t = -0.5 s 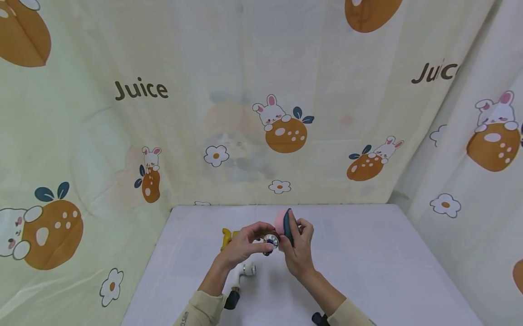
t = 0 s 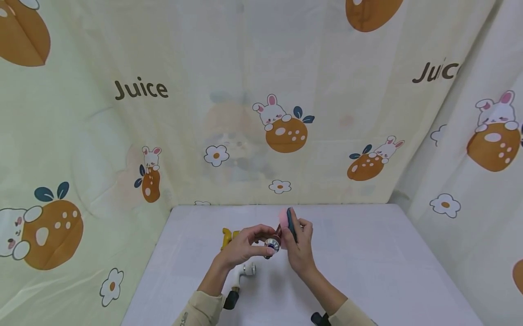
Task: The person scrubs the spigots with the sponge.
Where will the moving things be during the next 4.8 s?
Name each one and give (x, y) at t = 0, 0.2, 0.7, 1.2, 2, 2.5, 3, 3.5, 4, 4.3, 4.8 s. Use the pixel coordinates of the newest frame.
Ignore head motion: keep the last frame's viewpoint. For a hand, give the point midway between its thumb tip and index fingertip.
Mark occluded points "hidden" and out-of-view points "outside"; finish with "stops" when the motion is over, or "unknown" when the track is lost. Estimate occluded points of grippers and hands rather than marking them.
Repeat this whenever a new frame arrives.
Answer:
pink sponge with dark teal handle: (288, 225) (287, 225) (286, 226) (281, 233) (278, 235) (277, 232) stops
brown spigot: (274, 241) (274, 240) (273, 241) (265, 231) (265, 230) (268, 236) stops
left hand: (284, 239) (284, 241) (284, 239) (277, 227) (280, 228) (283, 232) stops
right hand: (296, 217) (295, 215) (294, 216) (289, 227) (282, 229) (285, 224) stops

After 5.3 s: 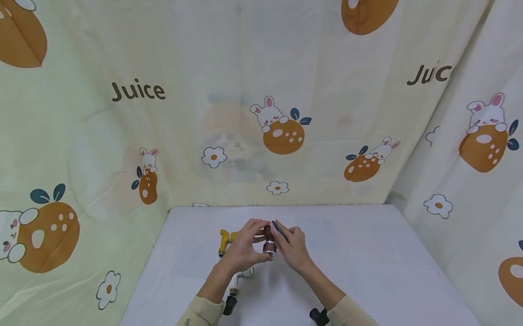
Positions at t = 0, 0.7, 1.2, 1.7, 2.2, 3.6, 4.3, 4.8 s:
brown spigot: (269, 240) (262, 231) (266, 233) (271, 243) (273, 244) (264, 229) (262, 231) (271, 238)
left hand: (281, 237) (273, 228) (278, 232) (283, 241) (285, 244) (272, 225) (274, 228) (281, 236)

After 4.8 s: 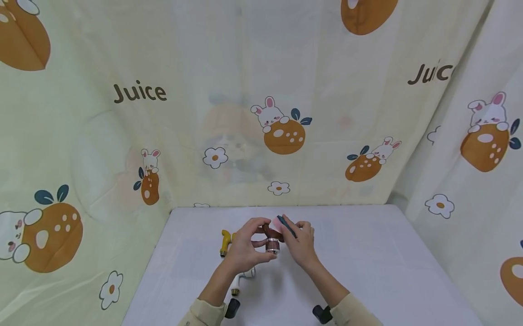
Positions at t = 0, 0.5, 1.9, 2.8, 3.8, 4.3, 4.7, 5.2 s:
pink sponge with dark teal handle: (281, 225) (301, 223) (275, 230) (278, 236) (282, 233) (284, 230) (282, 232) (280, 232)
brown spigot: (272, 238) (271, 229) (259, 224) (260, 219) (269, 224) (270, 228) (267, 232) (265, 236)
left hand: (282, 236) (278, 227) (271, 222) (270, 220) (282, 229) (284, 232) (284, 236) (283, 239)
right hand: (290, 218) (309, 213) (282, 225) (287, 228) (288, 224) (292, 221) (289, 223) (288, 224)

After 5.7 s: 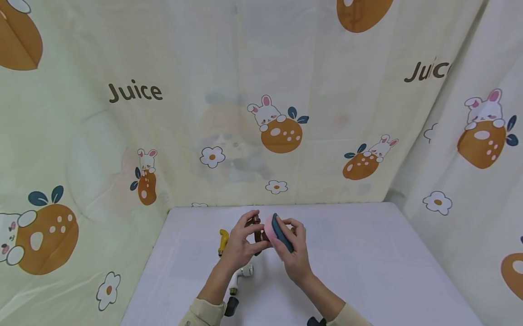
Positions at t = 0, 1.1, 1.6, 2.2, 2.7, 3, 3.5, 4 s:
pink sponge with dark teal handle: (277, 233) (282, 226) (285, 225) (278, 230) (281, 227) (282, 227) (287, 228) (279, 229)
left hand: (279, 233) (287, 239) (283, 236) (281, 238) (287, 240) (287, 242) (281, 233) (280, 228)
right hand: (284, 227) (288, 217) (291, 216) (283, 222) (286, 219) (288, 218) (295, 219) (287, 219)

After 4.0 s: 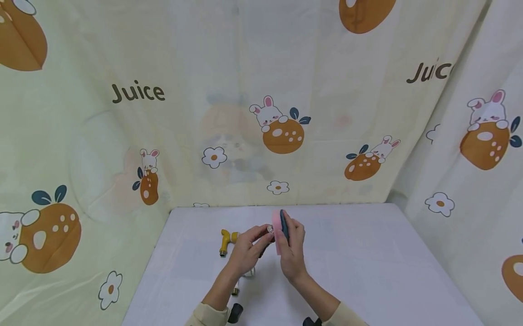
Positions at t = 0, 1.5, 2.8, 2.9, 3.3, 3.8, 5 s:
brown spigot: (268, 235) (263, 238) (265, 273) (264, 273) (265, 273) (264, 271) (259, 270)
left hand: (281, 229) (277, 233) (281, 259) (281, 259) (281, 258) (279, 262) (249, 237)

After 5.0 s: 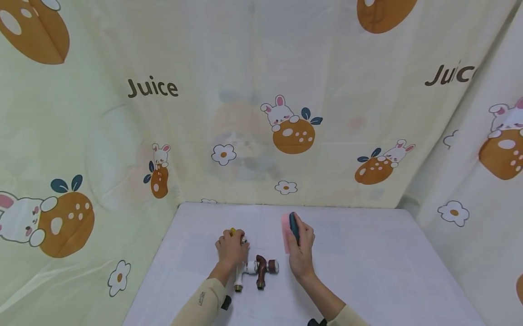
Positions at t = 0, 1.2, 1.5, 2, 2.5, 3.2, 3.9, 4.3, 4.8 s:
pink sponge with dark teal handle: (291, 230) (279, 232) (275, 231) (275, 232) (275, 232) (276, 227) (280, 225) (282, 224) (284, 223)
yellow spigot: (234, 233) (267, 226) (265, 224) (266, 223) (266, 222) (270, 237) (274, 236) (276, 237) (278, 238)
left hand: (255, 236) (280, 226) (279, 226) (281, 228) (283, 228) (284, 228) (287, 230) (287, 231) (290, 235)
right hand: (298, 220) (283, 227) (282, 226) (281, 228) (281, 227) (284, 221) (288, 218) stops

